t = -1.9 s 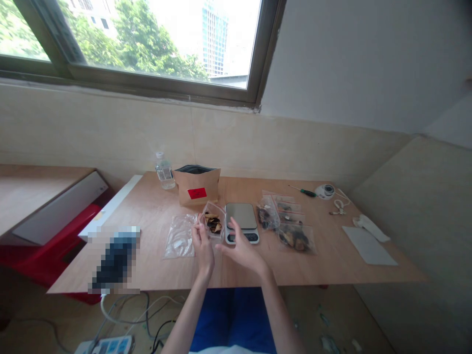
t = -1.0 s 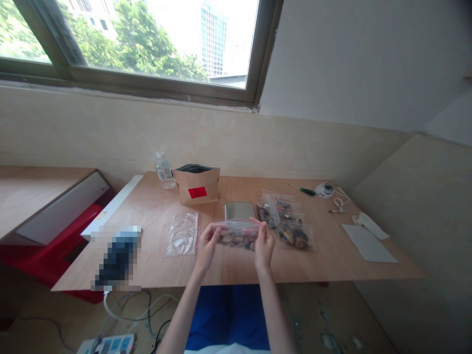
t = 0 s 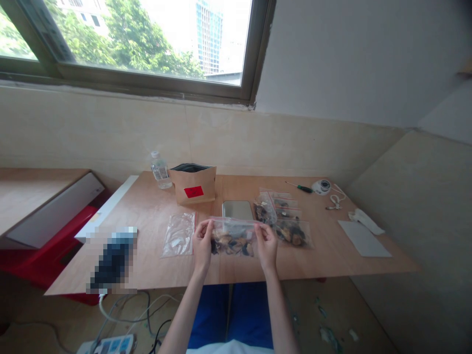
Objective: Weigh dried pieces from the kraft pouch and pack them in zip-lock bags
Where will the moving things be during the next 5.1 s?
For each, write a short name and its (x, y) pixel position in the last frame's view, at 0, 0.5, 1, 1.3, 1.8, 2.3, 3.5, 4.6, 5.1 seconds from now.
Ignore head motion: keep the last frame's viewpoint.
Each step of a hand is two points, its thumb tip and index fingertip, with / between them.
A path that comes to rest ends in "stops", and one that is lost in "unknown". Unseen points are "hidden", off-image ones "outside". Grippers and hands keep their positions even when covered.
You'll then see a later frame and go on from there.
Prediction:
left hand: (213, 223)/(214, 222) (211, 227)/(212, 229) (221, 228)/(221, 228) (219, 227)/(220, 227) (221, 227)/(221, 228) (224, 229)/(226, 229) (228, 234)/(228, 234) stops
right hand: (257, 225)/(254, 226) (260, 226)/(257, 227) (258, 225)/(254, 225) (253, 227)/(250, 227) (255, 228)/(253, 229) (249, 229)/(248, 229) (245, 233)/(245, 235) (241, 233)/(240, 227) (238, 232)/(232, 238)

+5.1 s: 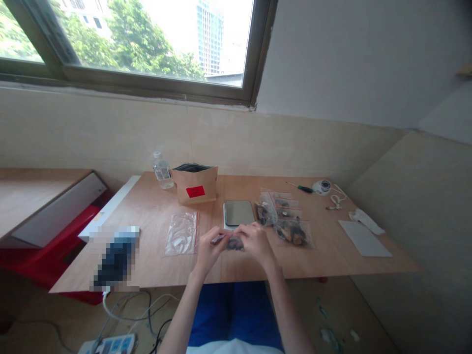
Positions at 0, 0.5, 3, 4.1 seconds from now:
filled zip-lock bag: (234, 241) (237, 244) (278, 221) (278, 221)
kraft pouch with red label: (195, 184) (195, 184) (204, 208) (203, 199)
left hand: (229, 236)/(231, 236) (222, 227)/(230, 241) (198, 222)/(200, 217) (197, 203)/(199, 202)
right hand: (239, 231)/(233, 237) (251, 237)/(244, 241) (194, 214)/(191, 207) (207, 215)/(200, 212)

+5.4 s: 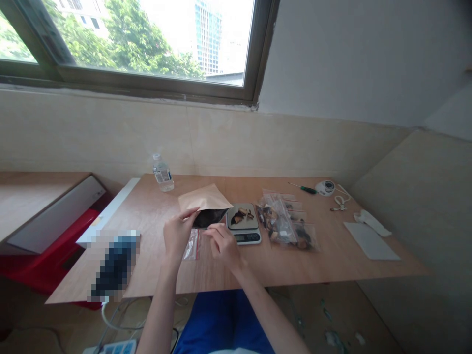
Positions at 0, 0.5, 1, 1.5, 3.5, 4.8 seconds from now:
left hand: (197, 212)/(198, 209) (197, 224)/(200, 219) (197, 222)/(200, 217) (199, 220)/(200, 215) (197, 219)/(198, 215) (196, 211)/(195, 207)

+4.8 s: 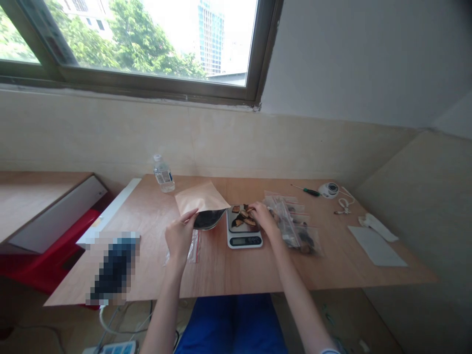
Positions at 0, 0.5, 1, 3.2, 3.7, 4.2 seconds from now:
left hand: (195, 214)/(195, 210) (195, 214)/(195, 210) (196, 214)/(195, 210) (201, 224)/(202, 219) (200, 221)/(201, 217) (201, 220)/(202, 215)

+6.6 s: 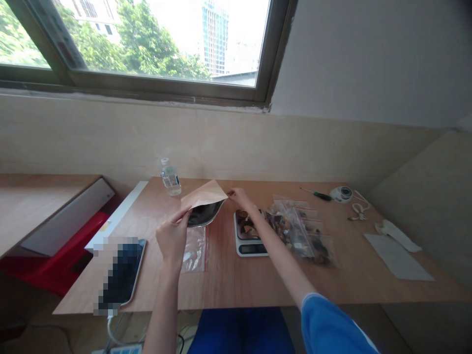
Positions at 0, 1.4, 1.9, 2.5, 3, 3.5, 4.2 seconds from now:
kraft pouch with red label: (204, 201) (205, 207) (210, 219) (211, 215) (212, 206) (208, 201) (204, 202)
pale dried piece: hidden hidden hidden (210, 240) (270, 232) stops
left hand: (190, 211)/(189, 206) (197, 228)/(197, 221) (204, 243)/(206, 234) (202, 233)/(200, 226) (199, 194)/(199, 190) (193, 190)/(175, 178) (209, 258)/(207, 256)
right hand: (230, 198)/(229, 196) (207, 235)/(202, 233) unknown

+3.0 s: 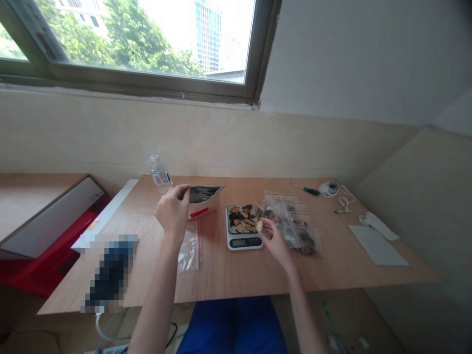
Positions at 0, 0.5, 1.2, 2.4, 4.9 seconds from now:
empty zip-lock bag: (187, 248) (187, 248) (183, 250) (214, 233) (218, 236)
left hand: (187, 189)/(188, 186) (181, 185)/(162, 174) (199, 253)/(198, 252) (211, 237)/(209, 242) (215, 240)/(213, 242)
right hand: (260, 232)/(260, 219) (255, 229)/(255, 216) (228, 278)/(217, 272) (244, 224)/(248, 213) (254, 221)/(250, 217)

